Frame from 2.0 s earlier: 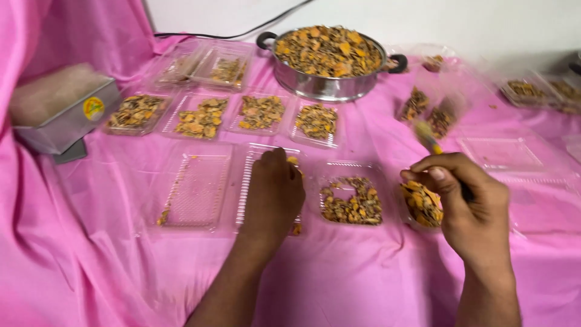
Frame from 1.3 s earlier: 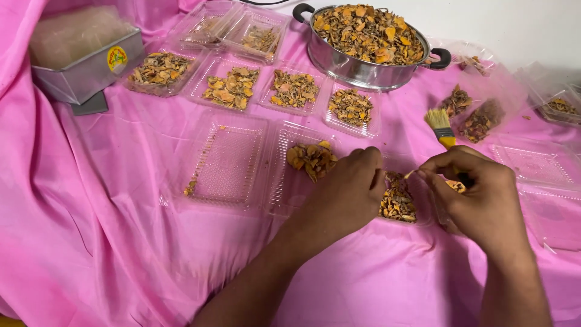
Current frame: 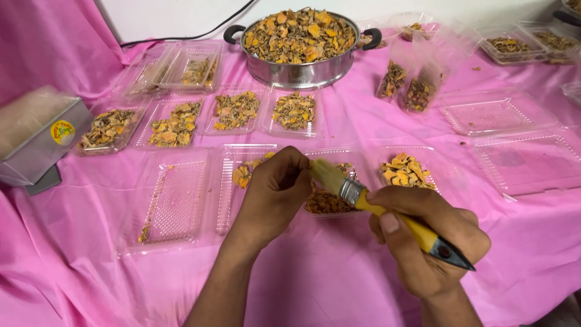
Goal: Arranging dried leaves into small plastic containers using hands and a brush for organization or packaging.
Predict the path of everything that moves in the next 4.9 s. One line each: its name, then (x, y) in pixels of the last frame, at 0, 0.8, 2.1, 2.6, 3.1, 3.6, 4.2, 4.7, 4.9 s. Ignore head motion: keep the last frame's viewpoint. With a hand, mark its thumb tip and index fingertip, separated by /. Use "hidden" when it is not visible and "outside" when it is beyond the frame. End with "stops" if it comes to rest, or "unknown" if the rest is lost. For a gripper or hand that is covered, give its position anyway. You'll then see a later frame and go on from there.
yellow-handled paintbrush: (389, 212) (373, 226) (356, 177) (355, 185) (385, 200) (355, 221) (392, 193) (378, 164) (368, 165)
dried orange leaf piece: (310, 164) (309, 166) (326, 178) (330, 174) (306, 167) (293, 158) hidden hidden hidden
left hand: (307, 178)/(300, 185) (300, 175)/(297, 183) (321, 184)/(326, 185) (328, 196)/(324, 197) (308, 184)/(303, 187) (298, 160)/(292, 176) (252, 186)/(250, 190) (316, 205)/(305, 213) (315, 204)/(304, 212)
right hand: (389, 211)/(379, 195) (369, 221)/(350, 215) (334, 185)/(331, 180) (332, 186)/(334, 181) (377, 198)/(368, 173) (343, 211)/(337, 192) (377, 182)/(367, 169) (367, 194)/(348, 188) (366, 196)/(350, 197)

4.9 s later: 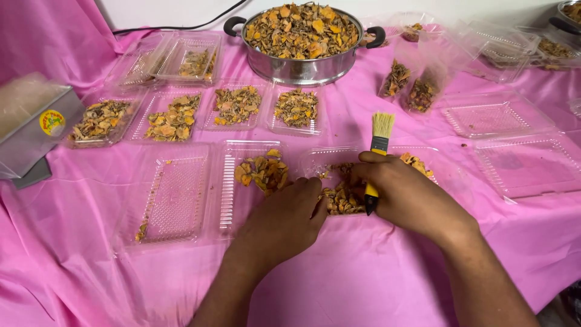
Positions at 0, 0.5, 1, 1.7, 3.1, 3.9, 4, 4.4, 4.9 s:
yellow-handled paintbrush: (376, 164) (391, 160) (422, 145) (419, 170) (392, 168) (379, 173) (375, 174) (379, 171) (383, 171)
dried orange leaf piece: hidden (348, 163) (385, 142) (324, 144) (336, 164) (343, 167) (341, 168) (340, 171) (343, 173)
left hand: (322, 203)/(310, 211) (337, 169)/(341, 178) (381, 150)/(385, 158) (322, 156)/(321, 168) (328, 171)/(330, 182) (337, 166)/(345, 178) (343, 166)/(349, 182) (344, 165)/(354, 182) (340, 169)/(346, 184)
right hand: (373, 196)/(357, 197) (356, 168)/(359, 162) (391, 145)/(389, 143) (403, 162)/(388, 148) (371, 162)/(357, 150) (355, 176)/(350, 171) (356, 178)/(349, 176) (354, 181)/(350, 176) (363, 183)/(353, 177)

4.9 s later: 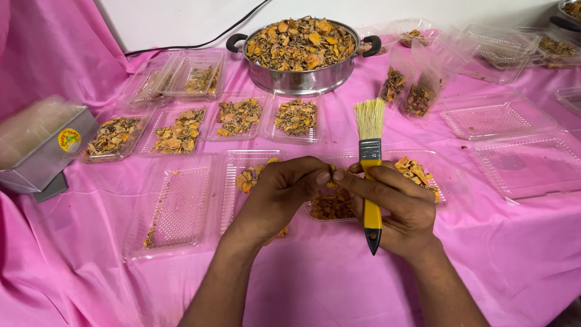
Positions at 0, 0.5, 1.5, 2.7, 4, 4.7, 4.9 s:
yellow-handled paintbrush: (371, 174) (373, 192) (385, 212) (348, 176) (390, 169) (367, 218) (368, 219)
dried orange leaf piece: (332, 178) (322, 165) (320, 156) hidden hidden hidden hidden
dried orange leaf piece: hidden hidden hidden hidden (324, 175) (310, 163) (311, 164)
left hand: (329, 174)/(335, 188) (315, 168)/(320, 179) (314, 160)/(316, 176) (295, 195)/(303, 193) (313, 183)/(306, 190) (302, 170)/(300, 179) (306, 169)/(297, 182)
right hand: (352, 187)/(343, 181) (358, 185)/(346, 172) (368, 190)/(360, 184) (344, 204)/(312, 191) (370, 159)/(359, 124) (344, 200)/(332, 203) (354, 207)/(336, 189)

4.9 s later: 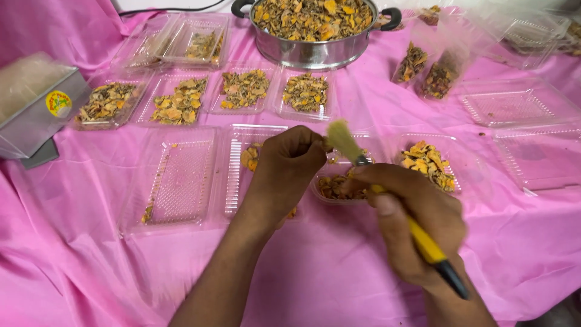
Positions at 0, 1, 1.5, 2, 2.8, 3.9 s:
yellow-handled paintbrush: (395, 207) (400, 164) (413, 201) (405, 159) (359, 162) (390, 215)
dried orange leaf piece: (327, 144) (354, 159) (334, 146) (280, 143) hidden hidden
left hand: (320, 149)/(310, 162) (349, 163)/(352, 165) (326, 149)/(326, 158) (281, 141)/(284, 144) (318, 158)/(311, 172) (321, 157)/(326, 166)
right hand: (380, 193)/(358, 172) (362, 159)/(359, 154) (381, 181)/(364, 176) (392, 166)/(361, 146) (358, 187)/(337, 175) (370, 197)/(347, 192)

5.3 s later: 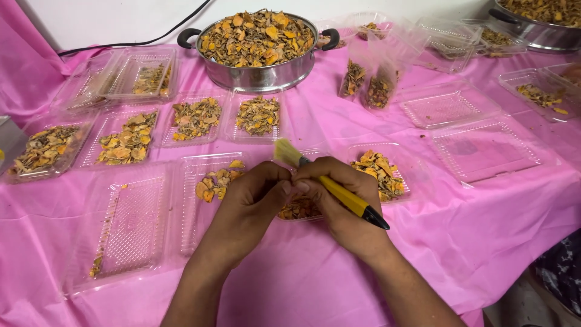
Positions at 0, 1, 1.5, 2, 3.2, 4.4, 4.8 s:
yellow-handled paintbrush: (330, 183) (349, 209) (349, 159) (338, 161) (321, 181) (324, 179) (335, 175)
dried orange leaf piece: (293, 183) (267, 168) hidden hidden hidden hidden hidden
dried orange leaf piece: hidden hidden hidden hidden hidden (290, 192) (293, 177)
left hand: (292, 184)/(295, 194) (262, 180)/(260, 188) (257, 180)/(253, 193) (272, 186)/(266, 197) (283, 192)/(283, 197) (280, 204)/(277, 205) (288, 186)/(291, 194)
right hand: (300, 180)/(296, 180) (317, 203)/(308, 202) (338, 184)/(316, 168) (337, 186)/(314, 178) (318, 198)/(296, 198) (303, 191)/(290, 192) (296, 183)/(293, 182)

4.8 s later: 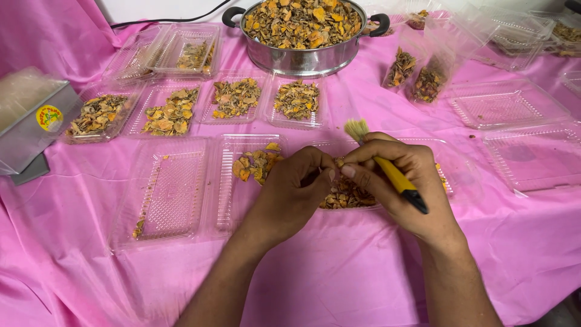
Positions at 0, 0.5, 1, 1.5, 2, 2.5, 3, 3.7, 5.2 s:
yellow-handled paintbrush: (386, 166) (395, 167) (407, 171) (401, 208) (393, 217) (357, 185) (382, 176) (388, 214) (384, 177)
dried orange leaf piece: (339, 164) (338, 165) (328, 172) (321, 168) (318, 168) (318, 159) (333, 162) (323, 162) hidden
left hand: (330, 173)/(333, 182) (329, 176)/(334, 186) (320, 186)/(320, 188) (318, 175)/(308, 182) (309, 164)/(306, 174) (311, 164)/(310, 175) (326, 166)/(329, 176) (317, 169)/(319, 175) (312, 178)/(307, 189)
right hand: (342, 170)/(339, 168) (342, 172)/(344, 161) (392, 155)/(368, 140) (374, 189)/(363, 173) (379, 193)/(371, 173) (327, 181)/(324, 164) (335, 173)/(337, 170) (383, 199)/(375, 174) (359, 203)/(349, 200)

